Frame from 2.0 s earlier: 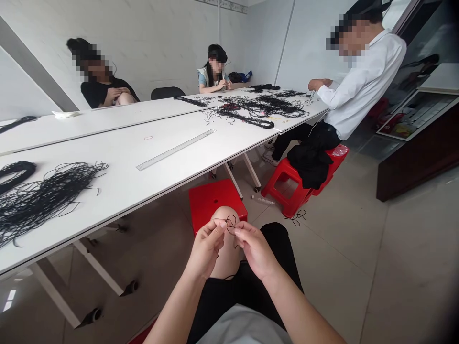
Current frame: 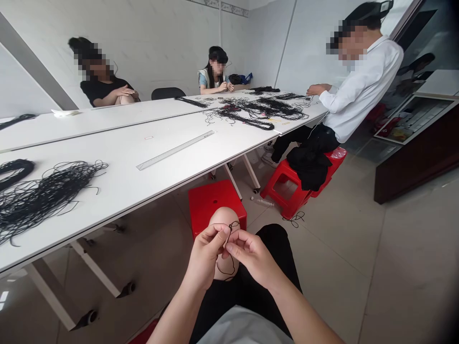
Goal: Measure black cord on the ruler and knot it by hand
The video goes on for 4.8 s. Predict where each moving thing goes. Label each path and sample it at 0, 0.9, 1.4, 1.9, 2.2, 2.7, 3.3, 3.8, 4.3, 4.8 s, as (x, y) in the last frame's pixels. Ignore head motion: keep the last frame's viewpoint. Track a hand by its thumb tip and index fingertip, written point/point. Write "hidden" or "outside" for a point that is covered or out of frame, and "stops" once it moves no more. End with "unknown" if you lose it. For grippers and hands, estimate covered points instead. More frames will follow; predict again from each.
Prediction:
left hand: (228, 229)/(229, 236) (239, 234)/(239, 236) (237, 234)/(237, 241) (236, 237)/(235, 242) (234, 238)/(236, 240) (236, 233)/(237, 238) (240, 233)/(245, 240) (241, 234)/(245, 235) (243, 235)/(246, 241) (243, 240)/(242, 244)
right hand: (228, 243)/(226, 248) (240, 227)/(239, 232) (242, 227)/(235, 232) (239, 229)/(238, 231) (241, 225)/(241, 230) (242, 226)/(236, 230) (244, 224)/(241, 228) (243, 224)/(238, 226) (241, 227)/(236, 232) (240, 232)/(238, 238)

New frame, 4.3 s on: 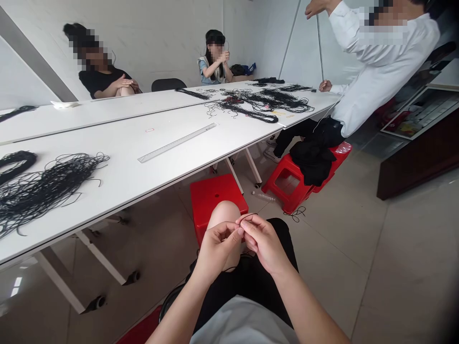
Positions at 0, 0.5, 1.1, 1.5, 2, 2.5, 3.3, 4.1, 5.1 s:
thin black cord: (240, 226) (239, 229) (239, 228) (239, 229) (232, 222) (237, 222) (239, 227) (235, 223) (215, 190)
left hand: (246, 228)/(249, 234) (245, 233)/(244, 237) (240, 231)/(243, 234) (239, 232)/(241, 235) (233, 224)/(234, 228) (230, 220)/(239, 220) (234, 226)/(242, 228) (235, 225)/(238, 232) (221, 174)/(222, 178)
right hand: (244, 220)/(238, 225) (242, 225)/(241, 231) (242, 225)/(241, 232) (242, 222)/(244, 230) (238, 225)/(234, 224) (247, 213)/(237, 205) (243, 216)/(239, 221) (239, 220)/(233, 218) (240, 188)/(237, 194)

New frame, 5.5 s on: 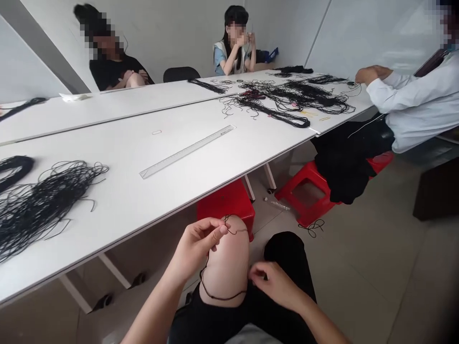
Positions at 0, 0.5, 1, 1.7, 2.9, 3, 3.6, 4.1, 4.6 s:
thin black cord: (224, 239) (227, 230) (234, 246) (231, 227) (233, 284) (236, 293) (230, 268) (232, 251) (233, 255)
left hand: (227, 227)/(229, 229) (217, 221)/(220, 222) (232, 232)/(232, 236) (230, 228)/(229, 226) (232, 296)/(232, 292) (236, 305)/(237, 297) (234, 268)/(233, 273) (231, 258)/(229, 260) (232, 254)/(230, 256)
right hand: (252, 281)/(248, 287) (248, 254)/(244, 259) (241, 261)/(242, 264) (251, 235)/(246, 235) (242, 271)/(227, 273) (241, 279)/(228, 273) (236, 261)/(227, 251) (251, 247)/(252, 223) (235, 274)/(243, 249)

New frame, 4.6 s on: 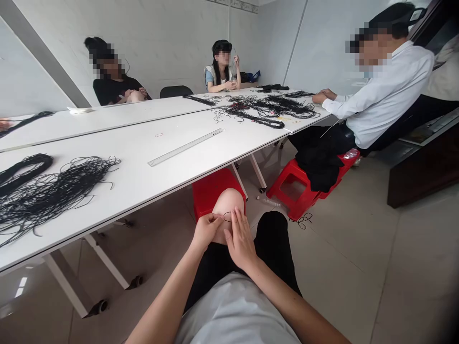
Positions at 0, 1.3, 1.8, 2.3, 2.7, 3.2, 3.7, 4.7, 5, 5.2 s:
thin black cord: (226, 217) (221, 213) (222, 212) (223, 209) (222, 208) (221, 206) (219, 205) (220, 202) stops
left hand: (225, 216)/(223, 221) (223, 210)/(220, 217) (224, 208)/(220, 216) (224, 206)/(221, 213) (223, 205)/(220, 212) (222, 203)/(220, 209) (221, 204)/(220, 208) (223, 201)/(220, 206) stops
right hand: (228, 230)/(233, 210) (215, 229)/(227, 203) unknown

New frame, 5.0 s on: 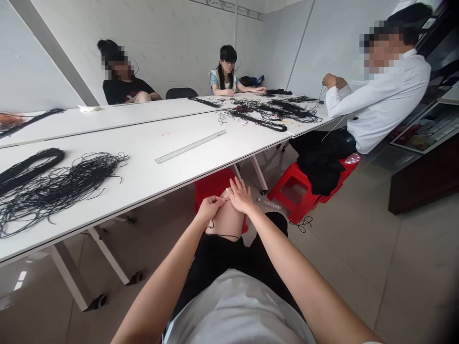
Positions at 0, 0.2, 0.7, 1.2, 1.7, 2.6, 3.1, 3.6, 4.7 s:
thin black cord: (224, 200) (225, 199) (224, 197) (225, 197) (224, 198) (221, 202) (198, 209) (222, 201) (224, 198)
left hand: (226, 199)/(224, 204) (227, 198)/(224, 204) (225, 195)/(223, 202) (225, 195)/(224, 201) (225, 196)/(224, 201) (224, 199)/(222, 207) (168, 221)/(168, 222) (221, 204)/(219, 200) (221, 202)/(222, 202)

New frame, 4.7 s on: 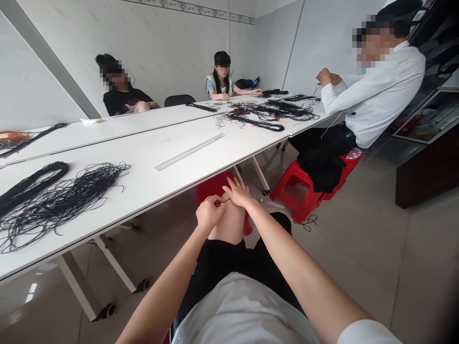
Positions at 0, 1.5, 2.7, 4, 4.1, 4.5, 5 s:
thin black cord: (224, 201) (224, 200) (224, 202) (227, 198) (227, 198) (235, 211) (228, 217)
left hand: (221, 205)/(223, 206) (219, 203)/(222, 202) (223, 204)/(222, 206) (233, 196)/(230, 201) (233, 196)/(230, 201) (226, 212)/(222, 218) (226, 214)/(225, 219)

